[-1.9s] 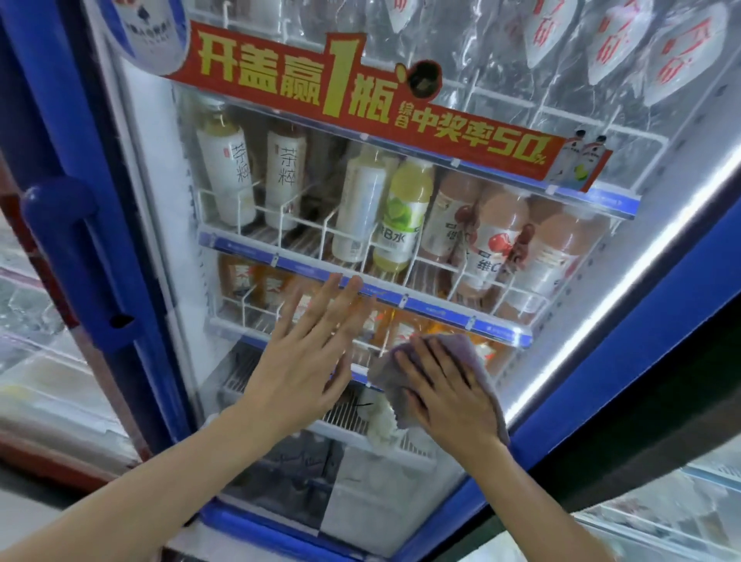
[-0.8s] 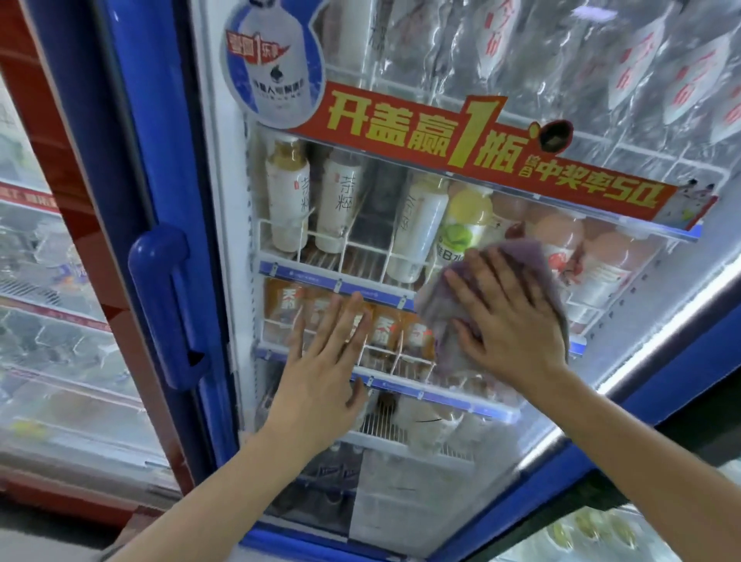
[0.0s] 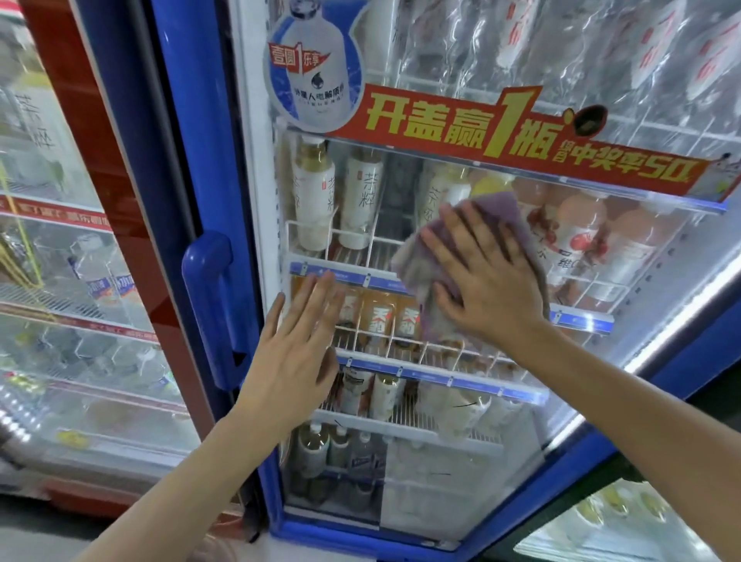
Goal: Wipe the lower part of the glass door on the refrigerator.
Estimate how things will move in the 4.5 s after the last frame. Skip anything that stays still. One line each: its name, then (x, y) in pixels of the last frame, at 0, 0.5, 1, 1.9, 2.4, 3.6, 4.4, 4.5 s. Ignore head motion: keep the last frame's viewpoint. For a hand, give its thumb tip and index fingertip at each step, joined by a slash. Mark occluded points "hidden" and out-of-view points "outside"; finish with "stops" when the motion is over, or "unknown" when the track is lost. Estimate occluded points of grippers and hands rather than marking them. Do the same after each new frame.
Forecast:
purple cleaning cloth: (472, 264) (403, 335) (405, 245) (333, 313) (300, 249) (304, 313) stops
left hand: (328, 342)/(336, 285) (303, 332)/(317, 274) (232, 275)/(217, 219) (229, 282)/(217, 223) (226, 281)/(219, 227) (315, 312)/(292, 271) (332, 311)/(317, 268) (334, 314)/(321, 274)
right hand: (436, 272)/(431, 217) (379, 338)/(365, 298) (377, 246)/(382, 189) (313, 310)/(307, 263) (274, 240)/(274, 187) (337, 300)/(328, 270) (400, 372)/(410, 340) (412, 371)/(421, 338)

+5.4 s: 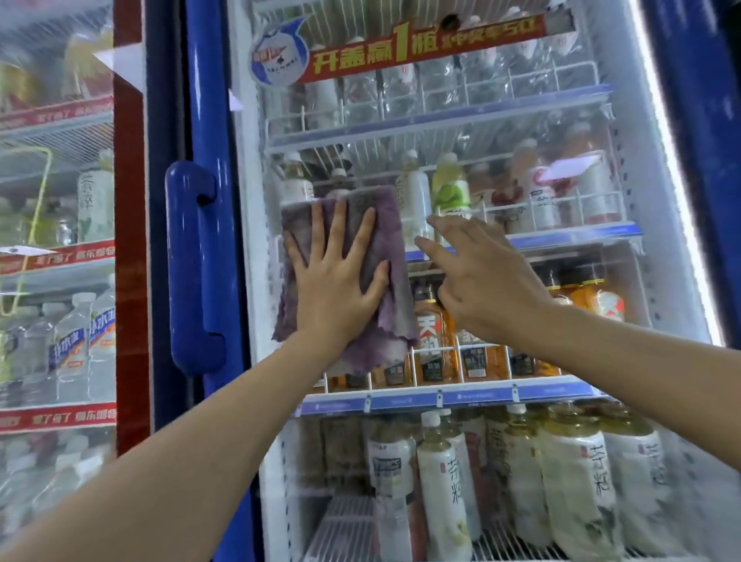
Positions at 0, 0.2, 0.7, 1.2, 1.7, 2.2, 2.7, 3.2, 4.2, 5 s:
purple cleaning cloth: (345, 278) (365, 338) (400, 241) (444, 293) (491, 327) (498, 249) (529, 272) (600, 299) (644, 264) (672, 330)
left hand: (383, 264)/(365, 214) (407, 323)/(388, 269) (437, 224)/(415, 173) (491, 283)/(479, 222) (535, 312)/(517, 251) (543, 232)/(524, 175) (587, 264)/(577, 204) (665, 296)/(663, 232) (717, 257)/(698, 198) (623, 363)/(605, 308)
right hand: (444, 278)/(427, 237) (465, 284)/(449, 246) (541, 278)/(521, 243) (560, 286)/(530, 249) (633, 272)/(607, 236) (739, 255)/outside (739, 262)/outside outside outside (655, 317)/(654, 264)

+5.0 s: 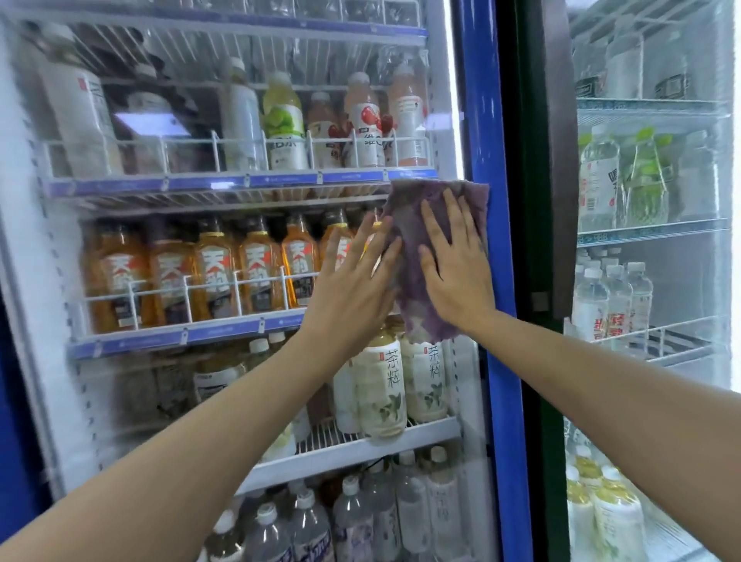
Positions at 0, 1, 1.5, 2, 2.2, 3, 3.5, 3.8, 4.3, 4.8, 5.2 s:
purple cleaning cloth: (434, 255) (428, 334) (393, 281) (362, 249) (344, 234) (302, 243) (284, 303) (262, 255) (245, 318) (217, 353) (171, 252)
left hand: (395, 282)/(390, 237) (317, 332)/(304, 282) (311, 334)/(304, 281) (277, 326)/(270, 274) (235, 336)/(226, 281) (168, 350)/(163, 296) (131, 355)/(141, 296) (62, 364)/(70, 298) (43, 380)/(53, 315) (40, 381)/(49, 315) (15, 378)/(14, 314)
right hand: (423, 245)/(429, 202) (401, 328)/(406, 280) (367, 280)/(371, 229) (330, 254)/(326, 198) (316, 233)/(319, 179) (272, 247)/(275, 191) (254, 318)/(236, 263) (230, 260)/(227, 202) (213, 327)/(196, 268) (186, 358)/(178, 302) (134, 262)/(116, 199)

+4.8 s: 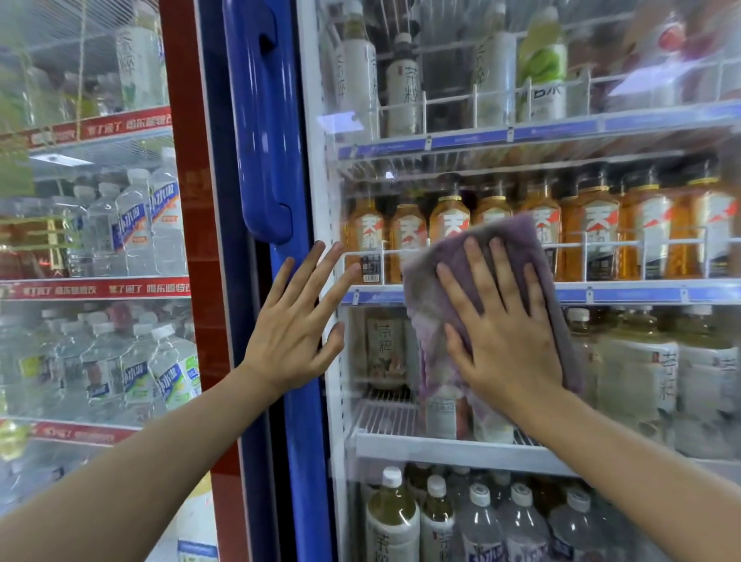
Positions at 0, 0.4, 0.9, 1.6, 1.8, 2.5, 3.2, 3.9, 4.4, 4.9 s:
purple cleaning cloth: (489, 315) (455, 205) (432, 290) (363, 293) (363, 309) (361, 325) (399, 340) (462, 299) (508, 352) (574, 407)
left hand: (340, 315)/(350, 259) (325, 309)/(330, 255) (305, 344)/(300, 281) (302, 336)/(290, 281) (305, 325)/(302, 280) (397, 321)/(370, 267) (445, 335)/(427, 278) (510, 307)/(501, 241) (559, 364)/(559, 297) (626, 421)/(628, 356)
right hand: (453, 316)/(455, 258) (420, 215)/(414, 151) (399, 299)/(388, 240) (329, 298)/(327, 239) (332, 315)/(329, 257) (492, 374)/(478, 313) (593, 390)/(576, 328) (607, 385)/(580, 324) outside/(736, 334) outside/(726, 337)

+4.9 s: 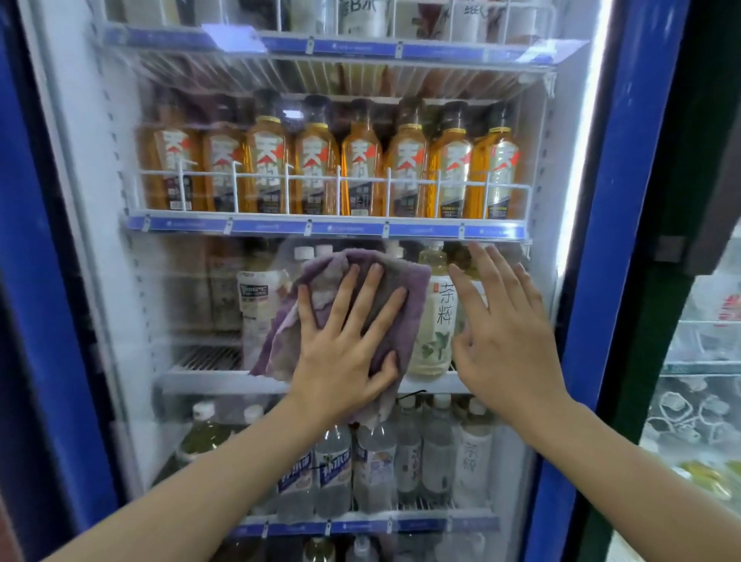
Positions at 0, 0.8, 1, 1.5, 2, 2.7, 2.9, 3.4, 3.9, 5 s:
purple cleaning cloth: (345, 330) (396, 317) (403, 305) (464, 298) (516, 192) (522, 268) (518, 297) (519, 296) (511, 395) (450, 302)
left hand: (390, 341)/(392, 283) (438, 327)/(448, 270) (446, 317)/(458, 257) (514, 312)/(532, 253) (574, 199)/(586, 133) (572, 278)/(579, 223) (555, 310)/(567, 252) (437, 372)/(439, 310) (382, 442)/(379, 382) (343, 438)/(330, 383)
right hand: (469, 324)/(461, 263) (586, 291)/(619, 225) (584, 293)/(617, 231) (584, 298)/(615, 234) (587, 300)/(614, 238) (610, 298)/(622, 238) (616, 296)/(619, 240) (494, 281)/(524, 228) (465, 384)/(483, 339) (404, 291)/(430, 243)

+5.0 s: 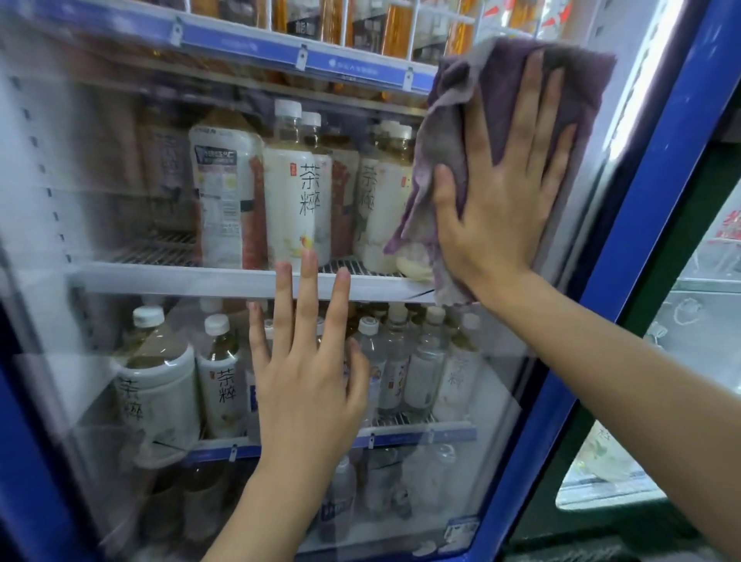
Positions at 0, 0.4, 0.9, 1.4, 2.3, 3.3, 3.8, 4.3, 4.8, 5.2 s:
purple cleaning cloth: (500, 168) (453, 302) (443, 218) (376, 182) (261, 111) (166, 279) (53, 72) (60, 315) (65, 314) (104, 436)
left hand: (346, 339)/(333, 270) (345, 342)/(334, 273) (315, 337)/(295, 260) (209, 348)/(167, 273) (177, 361)/(146, 284) (21, 393)/outside outside outside (103, 287)/(18, 225) (152, 414)/(90, 365)
right hand: (442, 150)/(484, 82) (402, 296)/(421, 237) (387, 213)/(422, 141) (314, 180)/(326, 94) (197, 120)/(183, 9) (116, 293)/(72, 208) outside (32, 332)/outside (174, 344)/(127, 283) (240, 393)/(220, 319)

